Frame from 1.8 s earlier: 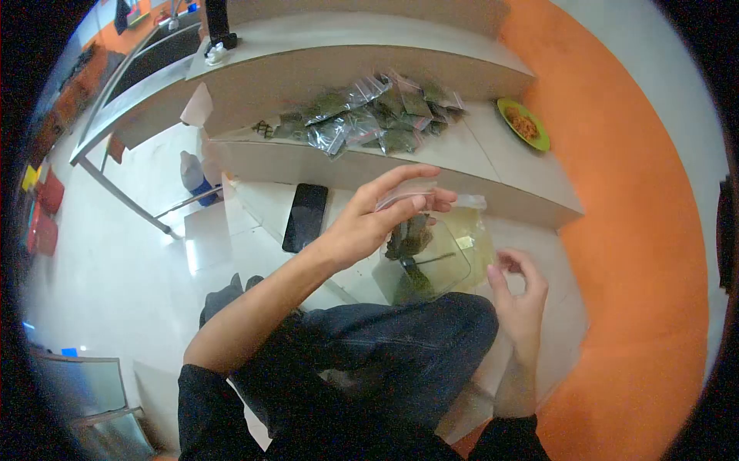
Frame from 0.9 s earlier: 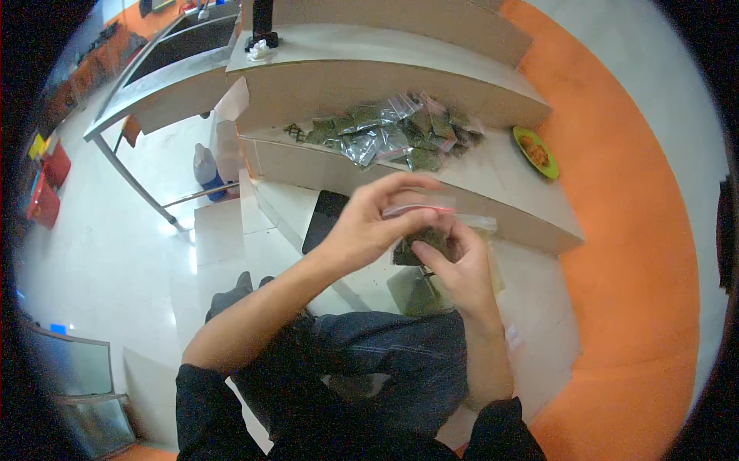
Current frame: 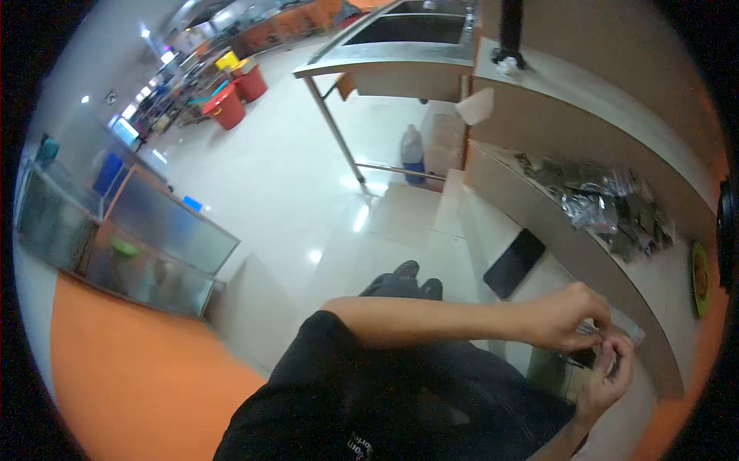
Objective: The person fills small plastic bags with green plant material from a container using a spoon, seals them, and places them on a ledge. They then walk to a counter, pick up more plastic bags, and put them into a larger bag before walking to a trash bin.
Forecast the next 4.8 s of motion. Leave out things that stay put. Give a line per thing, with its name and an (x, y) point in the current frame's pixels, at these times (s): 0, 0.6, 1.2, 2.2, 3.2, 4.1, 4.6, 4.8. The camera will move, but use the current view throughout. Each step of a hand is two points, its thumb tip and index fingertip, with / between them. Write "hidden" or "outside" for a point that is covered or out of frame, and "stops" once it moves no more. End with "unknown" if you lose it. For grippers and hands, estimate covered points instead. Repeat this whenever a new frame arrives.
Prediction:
small zip bag of green herbs: (585, 346) (577, 341) (574, 349) (577, 343) (574, 353) (596, 280) (635, 225) (613, 254)
left hand: (595, 344)/(598, 333) (573, 342)/(574, 331) (574, 349)/(575, 337) (571, 348)/(575, 340) (570, 351)/(576, 346) (553, 253)/(551, 250) (532, 252)/(538, 241) (533, 256)/(539, 247)
right hand: (608, 345)/(608, 343) (587, 337)/(592, 335) (586, 349)/(589, 345) (585, 353)/(590, 345) (580, 358)/(586, 352) (624, 276)/(625, 277) (660, 227)/(658, 229) (537, 307)/(542, 297)

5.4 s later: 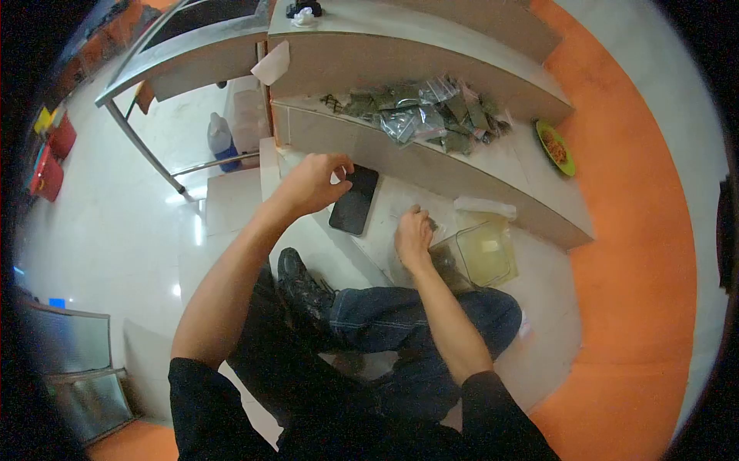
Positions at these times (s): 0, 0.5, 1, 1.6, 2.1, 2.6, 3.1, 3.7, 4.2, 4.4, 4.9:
small zip bag of green herbs: (425, 221) (421, 166) (478, 108) hidden hidden hidden hidden hidden hidden hidden hidden
small clear zip bag: hidden hidden hidden hidden (399, 215) (395, 221) (403, 220) (391, 225) (383, 210) (377, 215) (372, 212)
left hand: (345, 184)/(346, 172) (361, 198)/(362, 193) (400, 227)/(400, 222) (409, 210)/(404, 207) (399, 213)/(395, 208) (400, 219)/(397, 216) (399, 205)/(403, 198) (383, 209)/(393, 206) (378, 188)/(379, 182) (366, 189)/(365, 196) (376, 221)/(393, 184)
right hand: (410, 223)/(412, 217) (425, 172)/(425, 161) (489, 107)/(484, 92) (454, 211)/(452, 195) (412, 209)/(413, 214) (406, 220)/(401, 223) (409, 225)/(410, 232) (396, 230)/(405, 215) (390, 242)/(383, 230) (393, 238)/(383, 223) (389, 235)/(380, 215)

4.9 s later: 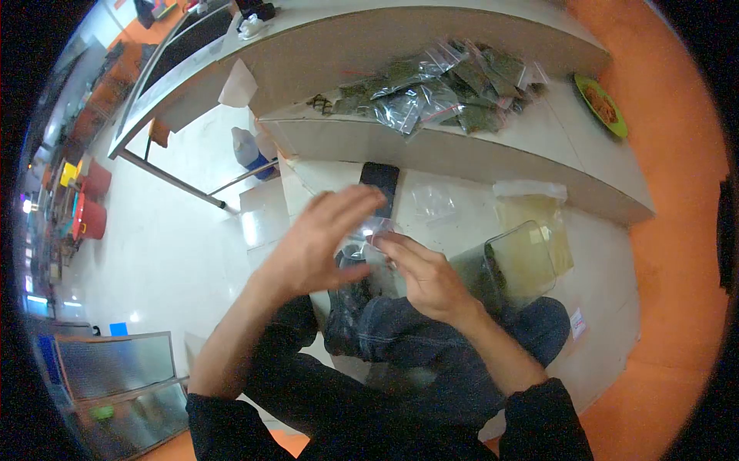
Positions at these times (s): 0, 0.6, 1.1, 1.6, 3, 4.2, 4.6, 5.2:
small clear zip bag: (365, 240) (406, 232) (473, 232) (469, 241) (467, 231) (504, 267) (515, 263) (511, 252)
long black spoon: hidden (566, 274) (529, 264) (512, 268) (564, 275) (562, 269) (566, 284) (579, 281)
left hand: (371, 250)/(380, 204) (420, 236)/(429, 221) (491, 245)/(486, 230) (489, 250)/(482, 238) (478, 247)/(489, 214) (506, 275)/(542, 239) (519, 276)/(545, 233) (522, 270)/(542, 209)
right hand: (393, 262)/(378, 238) (494, 351)/(520, 303) (528, 276)/(529, 273) (509, 270)/(508, 276) (614, 271)/(596, 274) (618, 270)/(601, 272) (599, 298)/(591, 294) (621, 315)/(617, 307)

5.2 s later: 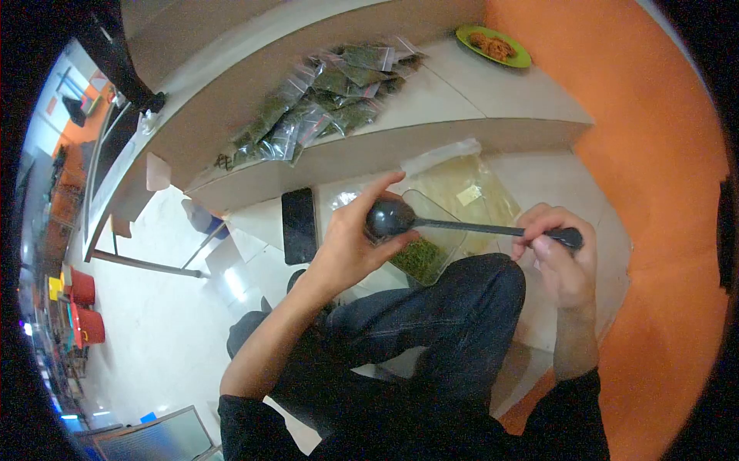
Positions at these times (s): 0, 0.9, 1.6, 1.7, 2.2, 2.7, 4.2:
small clear zip bag: (387, 227) (337, 229) (314, 274) (318, 273) (326, 266) stops
long black spoon: (471, 227) (391, 210) stops
left hand: (411, 239)/(401, 175) (294, 201)/(309, 134) (286, 282)/(287, 269) (291, 278)/(292, 266) (295, 279)/(293, 269) stops
right hand: (534, 244)/(525, 237) (346, 263)/(351, 236) (298, 270)/(300, 264) (303, 267)/(304, 261) (313, 268)/(312, 264) stops

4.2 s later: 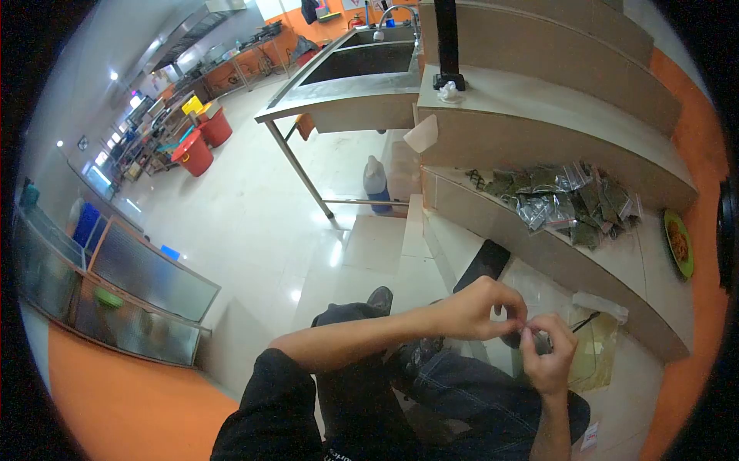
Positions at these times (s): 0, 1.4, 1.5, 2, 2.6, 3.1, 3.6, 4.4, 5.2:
small clear zip bag: (520, 333) (520, 305) (520, 299) (581, 201) (557, 286) (557, 286) (577, 277) hidden hidden
small clear zip bag: hidden hidden hidden hidden hidden (522, 290) (532, 296) (535, 253) (550, 271)
left hand: (518, 328)/(519, 323) (510, 292)/(510, 287) (507, 279)/(506, 275) (493, 249)/(495, 243) (521, 315)/(519, 308) (520, 307)/(518, 307) (521, 299)/(520, 299) (524, 275)/(522, 268) (536, 295)/(532, 290)
right hand: (528, 331)/(532, 329) (548, 321)/(554, 317) (551, 309)/(556, 305) (612, 184)/(608, 188) (629, 257)/(627, 249) (556, 309)/(559, 294) (574, 297)/(580, 288) (533, 282)/(535, 281) (548, 293)/(541, 297)

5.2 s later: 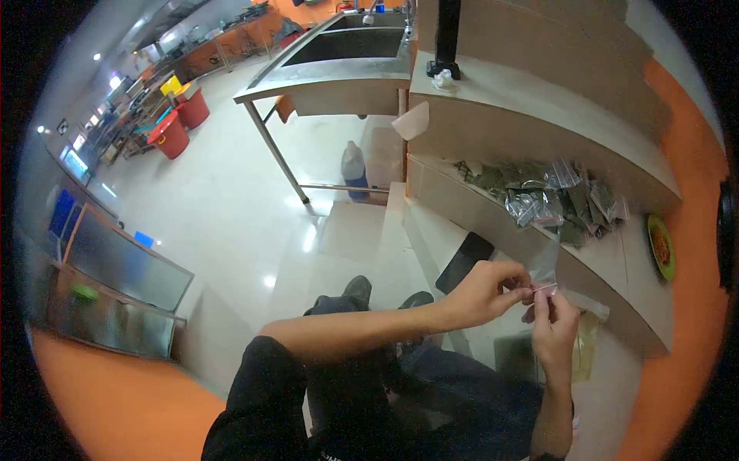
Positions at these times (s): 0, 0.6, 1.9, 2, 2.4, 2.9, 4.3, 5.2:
small clear zip bag: (543, 271) (532, 280) (521, 298) (522, 303) (523, 327) (524, 312) (540, 322) (544, 319)
long black spoon: (567, 324) (567, 324) (567, 324) (567, 324) (567, 324) hidden (579, 336) (546, 355)
left hand: (529, 294)/(525, 289) (518, 288)/(515, 278) (515, 296)/(531, 278) (514, 309)/(536, 282) (518, 327)/(528, 311) (507, 314)/(523, 295) (541, 336)/(549, 319) (545, 334)/(541, 318)
right hand: (541, 292)/(533, 296) (532, 306)/(536, 312) (510, 319)/(527, 285) (509, 323)/(529, 282) (502, 350)/(511, 328) (499, 348)/(514, 303) (584, 341)/(591, 335) (557, 346)/(551, 355)

